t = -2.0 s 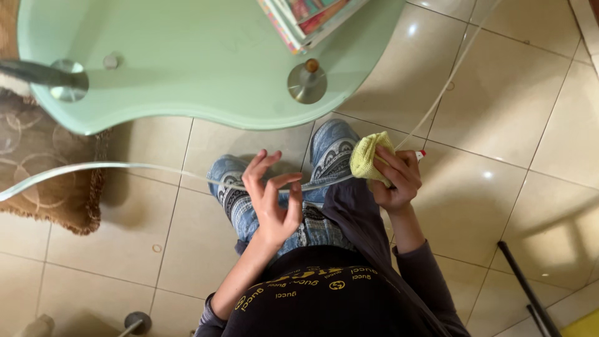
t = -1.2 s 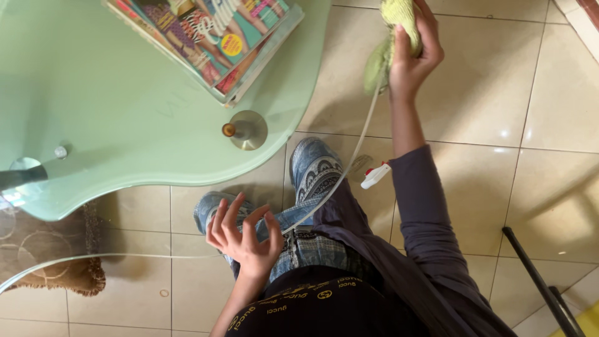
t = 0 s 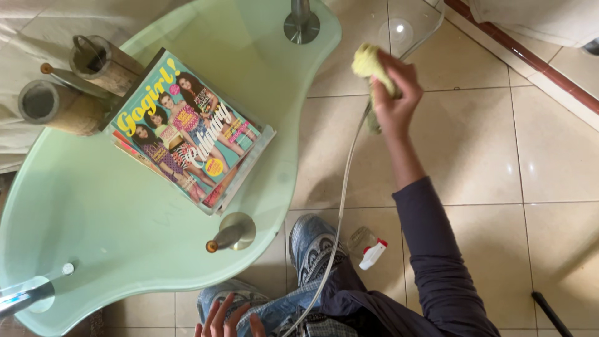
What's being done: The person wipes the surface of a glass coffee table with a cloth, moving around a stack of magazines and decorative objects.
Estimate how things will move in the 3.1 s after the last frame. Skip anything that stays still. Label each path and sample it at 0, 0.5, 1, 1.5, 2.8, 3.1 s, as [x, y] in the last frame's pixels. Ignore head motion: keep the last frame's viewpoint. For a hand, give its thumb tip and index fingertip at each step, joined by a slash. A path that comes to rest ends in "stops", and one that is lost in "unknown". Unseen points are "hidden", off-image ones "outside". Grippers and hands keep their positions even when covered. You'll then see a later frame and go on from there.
yellow cleaning cloth: [373, 70] [351, 95] [278, 130] [377, 29] [359, 50] [269, 247]
left hand: [250, 313]/[243, 308] [255, 308]/[250, 305] [259, 309]/[255, 309] [262, 307]/[259, 308] [263, 301]/[260, 299] [264, 304]/[261, 302]
right hand: [376, 75]/[377, 60] [356, 107]/[360, 92] [295, 140]/[274, 130] [378, 53]/[376, 24] [366, 79]/[361, 44] [241, 297]/[223, 289]

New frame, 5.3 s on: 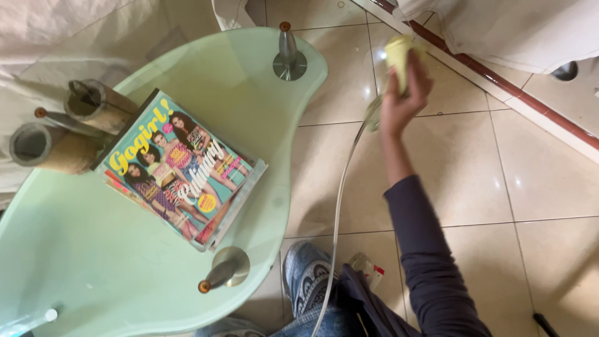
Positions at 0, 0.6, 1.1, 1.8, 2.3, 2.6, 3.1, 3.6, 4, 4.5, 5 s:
yellow cleaning cloth: [398, 61] [326, 200] [282, 301] [311, 165] [263, 57] [179, 74] [162, 223] [244, 180] [220, 217] outside [158, 323]
left hand: [250, 325]/[244, 323] outside/[241, 336] outside outside outside outside outside outside outside outside outside
right hand: [396, 69]/[412, 54] [328, 210]/[330, 197] [281, 311]/[270, 303] [308, 157]/[303, 140] [254, 46]/[249, 35] [180, 85]/[167, 76] [166, 236]/[142, 234] [228, 173]/[222, 160] [220, 218]/[202, 207] outside [146, 327]/[151, 290]

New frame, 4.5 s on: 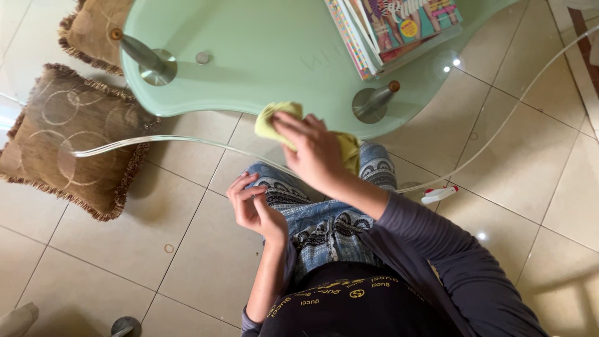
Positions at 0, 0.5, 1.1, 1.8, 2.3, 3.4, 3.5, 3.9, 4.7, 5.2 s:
yellow cleaning cloth: [292, 129] [350, 110] [276, 73] [126, 80] outside outside outside outside [176, 134] [352, 176]
left hand: [260, 189]/[265, 187] [240, 197]/[244, 197] [242, 195]/[245, 194] [197, 195]/[196, 192] [46, 125]/[37, 113] [41, 102]/[23, 97] [45, 97]/[25, 95] [44, 100]/[16, 97] [159, 148]/[147, 125] [346, 174]/[346, 145]
right hand: [287, 142]/[277, 121] [350, 103]/[362, 79] [258, 96]/[269, 47] [133, 107]/[107, 70] outside outside outside outside [193, 155]/[165, 142] [354, 192]/[344, 170]

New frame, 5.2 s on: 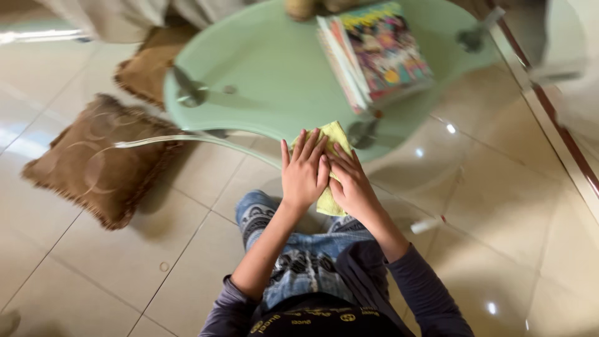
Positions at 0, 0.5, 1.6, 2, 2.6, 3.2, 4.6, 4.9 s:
yellow cleaning cloth: [329, 159] [415, 174] [395, 167] [422, 153] [444, 152] [444, 159] outside outside
clear spray bottle with white and red trigger: [425, 225] [425, 225] [425, 225] [425, 225] [424, 225] [497, 238] outside hidden
left hand: [324, 155]/[324, 133] [414, 182]/[422, 155] [391, 149]/[386, 147] [392, 155]/[389, 136] [420, 188]/[421, 169] [417, 179]/[424, 149] outside outside
right hand: [332, 175]/[323, 154] [402, 193]/[410, 179] [427, 210]/[428, 192] [429, 244]/[452, 244] [416, 213]/[427, 216] [496, 227]/[522, 241] outside outside

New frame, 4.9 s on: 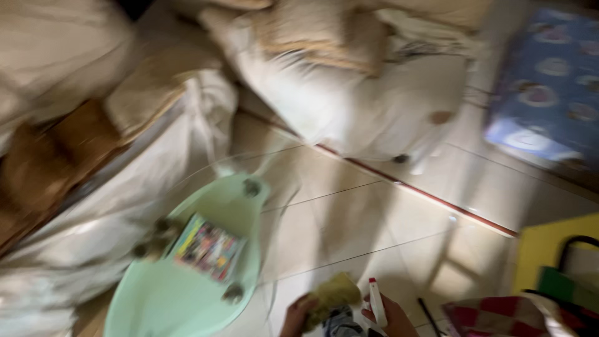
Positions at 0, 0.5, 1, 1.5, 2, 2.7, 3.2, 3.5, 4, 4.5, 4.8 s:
yellow cleaning cloth: [334, 295] [439, 207] [548, 133] outside outside [506, 59] [480, 60] [498, 26] [392, 81] [416, 70] [427, 32]
clear spray bottle with white and red trigger: [374, 304] [484, 285] [577, 196] outside outside [530, 114] [542, 93] [545, 60] [430, 69] [430, 66] [442, 42]
left hand: [310, 287]/[307, 281] [405, 206]/[405, 198] [513, 131]/[507, 123] [563, 97]/[553, 90] [566, 60]/[553, 55] [472, 64]/[470, 61] [449, 64]/[450, 66] [466, 35]/[465, 33] [377, 97]/[367, 95] [411, 87]/[401, 81] [416, 60]/[413, 46]
right hand: [364, 307]/[372, 279] [462, 284]/[503, 266] [552, 199]/[581, 186] outside [593, 113]/outside [511, 117]/[524, 103] [519, 97]/[550, 82] [527, 66]/[576, 56] [423, 77]/[434, 64] [424, 72]/[427, 65] [434, 50]/[438, 42]

